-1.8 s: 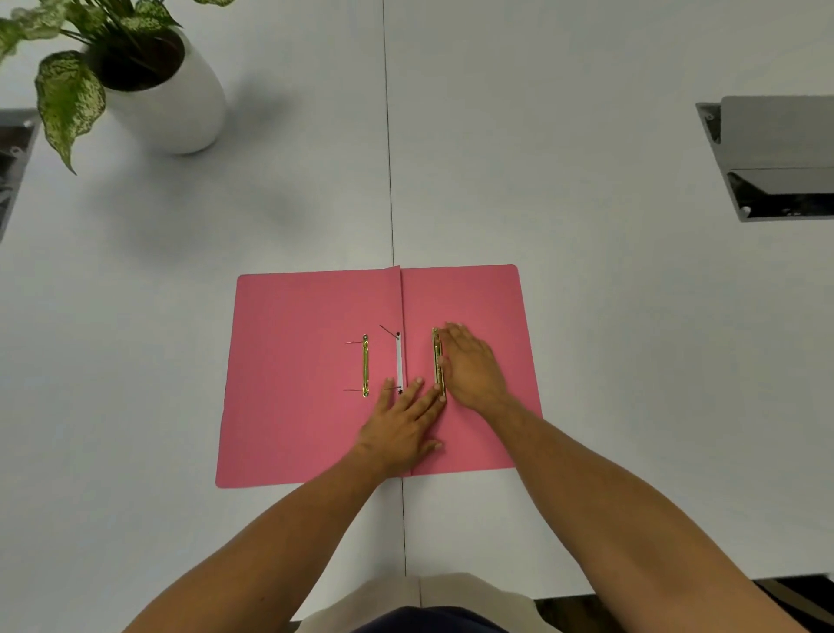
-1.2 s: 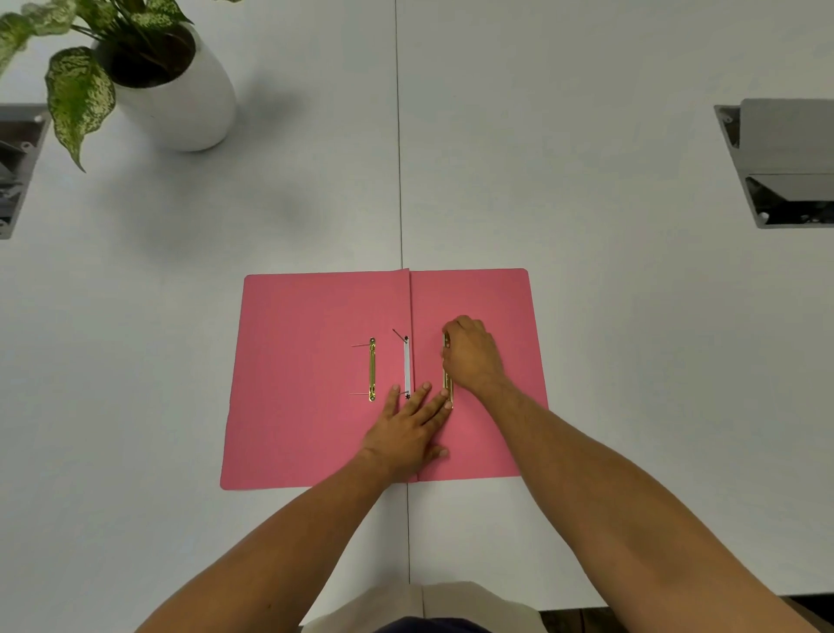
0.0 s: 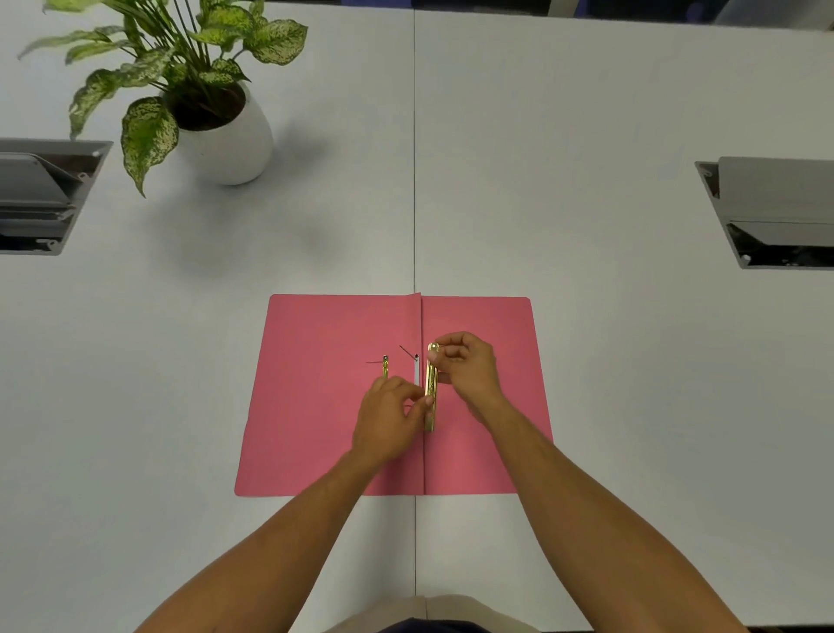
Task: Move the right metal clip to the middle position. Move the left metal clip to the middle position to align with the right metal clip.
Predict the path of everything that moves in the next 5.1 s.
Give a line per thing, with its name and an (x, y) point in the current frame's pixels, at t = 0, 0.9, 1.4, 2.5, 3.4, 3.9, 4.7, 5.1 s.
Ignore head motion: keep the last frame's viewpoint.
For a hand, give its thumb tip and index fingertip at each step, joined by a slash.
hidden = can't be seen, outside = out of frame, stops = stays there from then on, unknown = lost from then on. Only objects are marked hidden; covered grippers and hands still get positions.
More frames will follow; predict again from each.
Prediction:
left hand: (427, 396)/(424, 397) (394, 415)/(405, 403) (406, 418)/(418, 408) (403, 366)/(415, 348) (413, 368)/(422, 358) (412, 378)/(417, 363) (408, 382)/(415, 374) (409, 384)/(411, 374)
right hand: (428, 356)/(436, 347) (420, 378)/(419, 375) (419, 374)/(417, 371) (419, 371)/(416, 366) (419, 374)/(418, 372) (418, 375)/(417, 372) (424, 372)/(421, 371) (419, 352)/(416, 355)

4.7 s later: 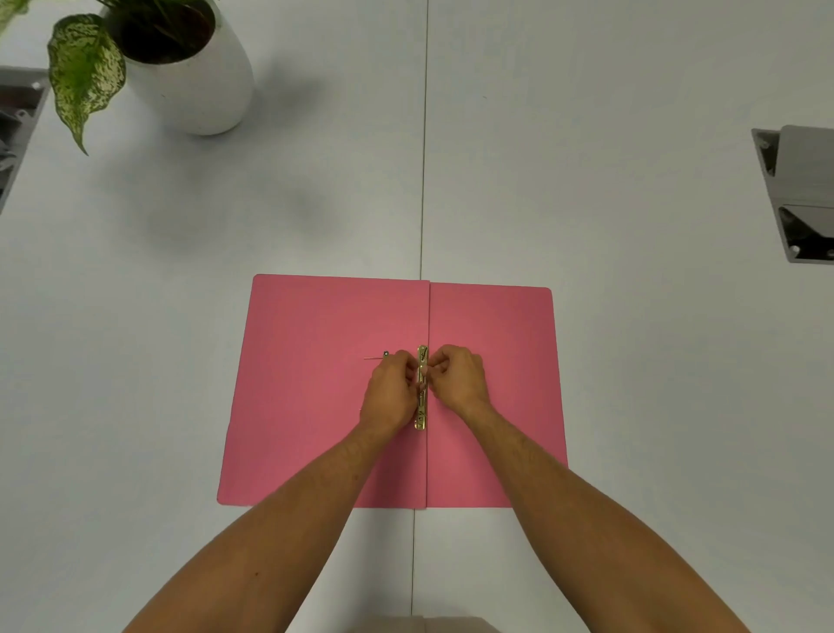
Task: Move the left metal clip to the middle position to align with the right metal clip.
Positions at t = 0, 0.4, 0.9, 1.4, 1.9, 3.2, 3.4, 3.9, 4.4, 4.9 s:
gold metal clip bar: (421, 388) (416, 383) (409, 381) (401, 382) (400, 387) (399, 416) (401, 419) (401, 427) (398, 423) (405, 436)
right hand: (429, 372)/(425, 372) (424, 350)/(421, 353) (418, 345)/(421, 345) (423, 348)/(426, 345) (432, 372)/(428, 353) (426, 433)/(417, 424) (424, 432)/(416, 424) (428, 434)/(427, 426) (422, 440)/(419, 440) (417, 448)/(414, 438)

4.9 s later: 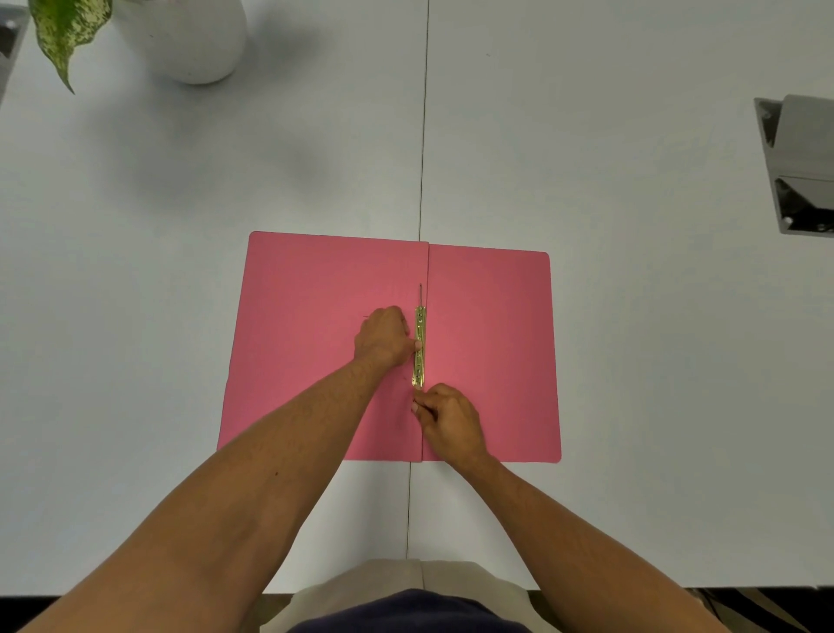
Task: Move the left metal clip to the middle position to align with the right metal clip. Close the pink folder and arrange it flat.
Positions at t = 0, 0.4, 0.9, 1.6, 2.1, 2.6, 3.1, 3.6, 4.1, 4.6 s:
pink folder: (395, 347) (395, 347) (395, 347) (395, 347) (395, 347) (441, 349) (431, 345) (469, 333) (442, 334) (438, 336)
gold metal clip bar: (418, 347) (447, 376) (447, 376) (447, 376) (447, 376) (447, 376) (447, 376) hidden hidden hidden
left hand: (420, 346)/(405, 334) (418, 345)/(408, 338) (323, 350)/(272, 339) (328, 341)/(256, 328) (334, 342)/(265, 330) (311, 311)/(304, 304) (387, 241)/(385, 248) (438, 334)/(427, 315) (385, 356)/(386, 346) (377, 356)/(371, 335)
right hand: (415, 405)/(411, 395) (432, 403)/(424, 384) (425, 394)/(423, 363) (440, 386)/(448, 343) (449, 385)/(459, 343) (450, 380)/(453, 339) (401, 357)/(403, 330) (583, 276)/(523, 277) (516, 348)/(512, 313) (492, 358)/(506, 330)

